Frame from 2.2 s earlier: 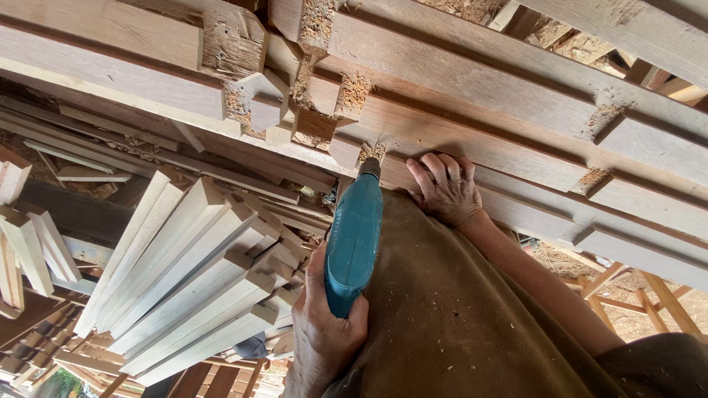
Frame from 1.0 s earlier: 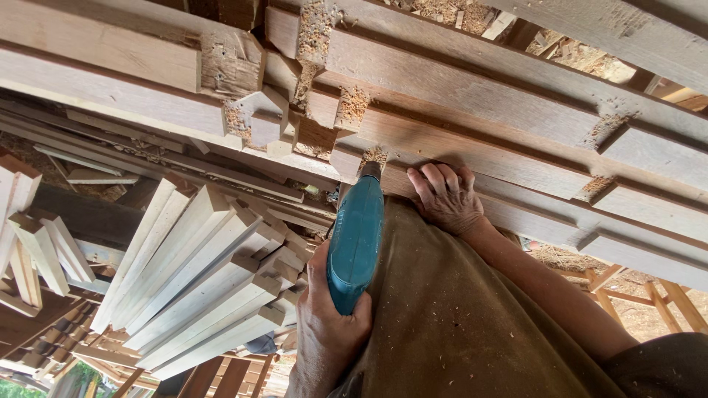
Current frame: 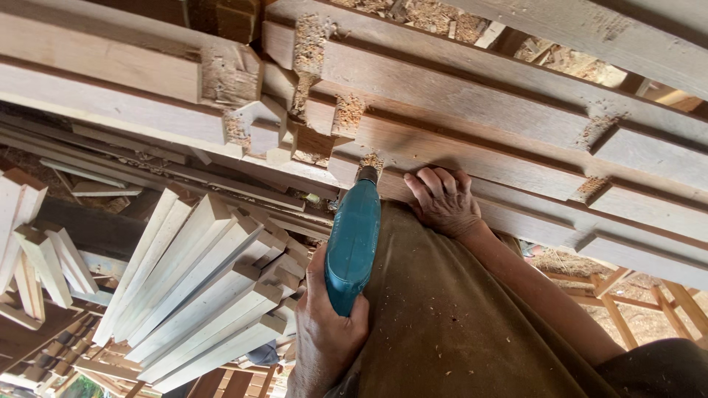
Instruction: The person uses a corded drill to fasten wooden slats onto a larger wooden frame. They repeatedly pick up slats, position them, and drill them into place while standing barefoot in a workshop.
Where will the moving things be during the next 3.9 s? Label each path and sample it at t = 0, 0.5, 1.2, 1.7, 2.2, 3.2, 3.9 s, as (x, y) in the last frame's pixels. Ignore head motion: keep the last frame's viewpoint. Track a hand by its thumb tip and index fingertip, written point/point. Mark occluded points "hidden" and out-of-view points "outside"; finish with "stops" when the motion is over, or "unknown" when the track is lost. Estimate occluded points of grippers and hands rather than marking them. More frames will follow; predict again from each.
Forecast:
blue corded drill: (353, 241) (347, 249) (353, 229) (350, 228) (292, 261) (518, 321) (551, 308)
notched wooden slat: (579, 235) (579, 235) (579, 235) (579, 235) (579, 235) (536, 196) (530, 196)
left hand: (353, 297)/(322, 243) (351, 301)/(314, 247) (354, 277)/(327, 229) (352, 270)/(328, 230) (295, 308)/(269, 265) (490, 355)/(511, 311) (521, 329)/(560, 299)
right hand: (406, 200)/(407, 178) (408, 201)/(408, 175) (407, 200)/(408, 175) (397, 200)/(405, 174) (389, 197)/(393, 167) (705, 228)/(656, 210) (689, 217)/(632, 209)

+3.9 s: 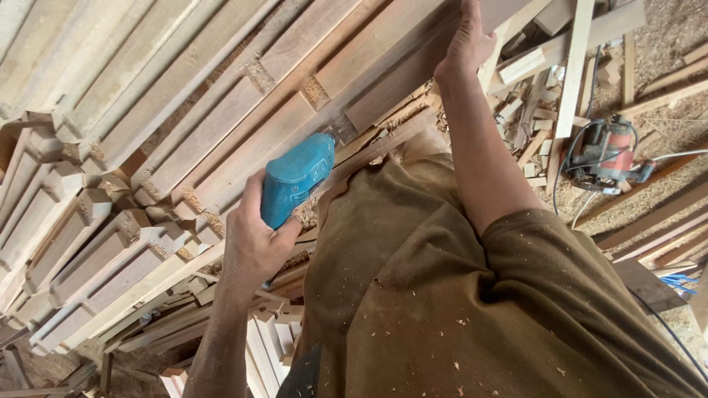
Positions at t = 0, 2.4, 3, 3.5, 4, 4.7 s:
blue corded drill: (295, 177) (297, 146) (288, 150) (281, 154) (286, 153) (297, 148)
left hand: (291, 213)/(274, 165) (277, 172)/(281, 129) (261, 181)/(267, 136) (257, 185)/(261, 134) (262, 183)/(264, 136) (278, 173)/(281, 130)

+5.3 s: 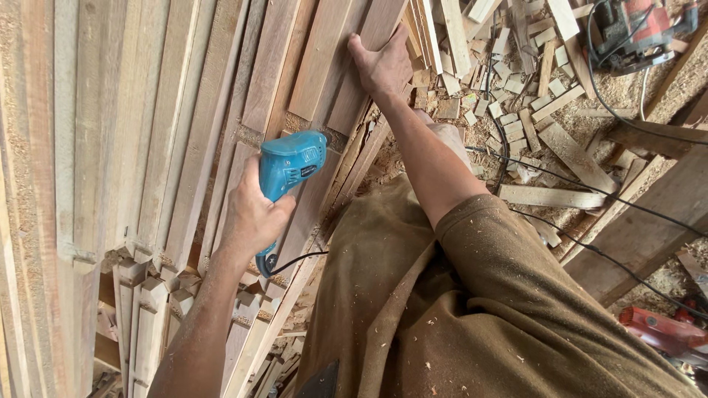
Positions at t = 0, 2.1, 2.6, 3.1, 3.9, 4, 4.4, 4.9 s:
blue corded drill: (290, 164) (211, 298) (242, 269) (289, 232) (278, 154) (267, 146) (256, 104) outside
notched wooden slat: (334, 138) (331, 130) (331, 130) (331, 130) (331, 130) (331, 130) (331, 130) (355, 70)
left hand: (284, 199)/(268, 159) (230, 325)/(202, 302) (264, 296)/(229, 274) (318, 266)/(270, 236) (303, 189)/(264, 159) (290, 183)/(253, 155) (276, 146)/(247, 118) outside

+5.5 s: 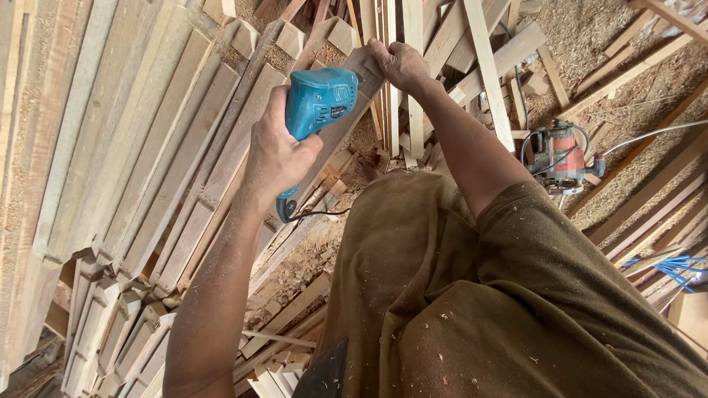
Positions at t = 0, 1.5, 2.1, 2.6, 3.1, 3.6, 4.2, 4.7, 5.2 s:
blue corded drill: (319, 102) (329, 92) (330, 92) (315, 94) (322, 96) (327, 90) (335, 89) (323, 92) (308, 88)
notched wooden slat: (299, 188) (308, 179) (309, 170) (292, 193) (295, 195) (278, 212) (280, 210) (273, 217) (268, 215)
left hand: (310, 136)/(299, 97) (323, 127)/(308, 80) (324, 125)/(309, 76) (310, 130)/(297, 86) (312, 130)/(299, 90) (318, 127)/(307, 86) (328, 127)/(313, 80) (314, 132)/(304, 91) (299, 127)/(290, 86)
right hand: (362, 33)/(379, 56) (360, 36)/(374, 55) (357, 46)/(382, 63) stops

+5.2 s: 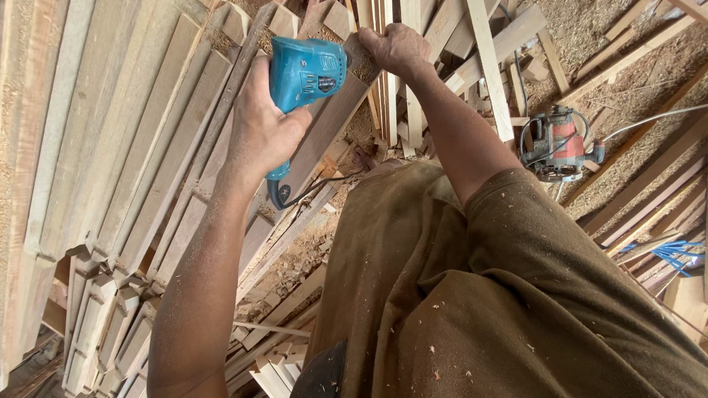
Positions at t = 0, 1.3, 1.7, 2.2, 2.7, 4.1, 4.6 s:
blue corded drill: (304, 73) (312, 62) (314, 62) (296, 63) (308, 66) (298, 32) (211, 115)
left hand: (295, 115)/(285, 71) (307, 100)/(291, 63) (310, 96)/(286, 52) (298, 103)/(276, 61) (302, 105)/(283, 61) (308, 81)/(268, 15) (253, 146)/(195, 119)
right hand: (352, 25)/(376, 47) (346, 24)/(370, 47) (346, 25)/(372, 53) (340, 22)/(370, 41) (342, 22)/(373, 42) (335, 13)/(372, 23) (326, 8)/(340, 26)

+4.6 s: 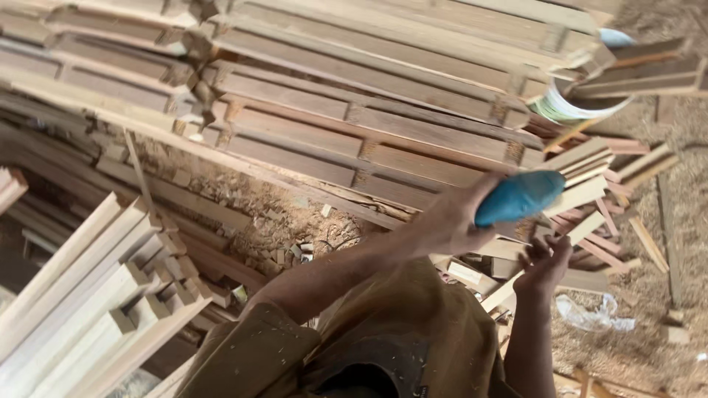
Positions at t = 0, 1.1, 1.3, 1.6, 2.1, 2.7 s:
blue corded drill: (518, 197) (515, 272) (519, 283) (514, 293) (504, 272) (506, 288)
notched wooden slat: (361, 178) (367, 193) (367, 196) (364, 198) (362, 198) (350, 203)
left hand: (497, 229)/(508, 182) (334, 205)/(346, 183) (333, 206)/(346, 182) (330, 208)/(342, 184) (326, 205)/(335, 184) (316, 214)/(328, 196)
right hand: (572, 230)/(546, 231) (569, 283)/(528, 253) (576, 297)/(547, 265) (571, 310)/(538, 278) (554, 284)/(527, 259) (559, 300)/(528, 273)

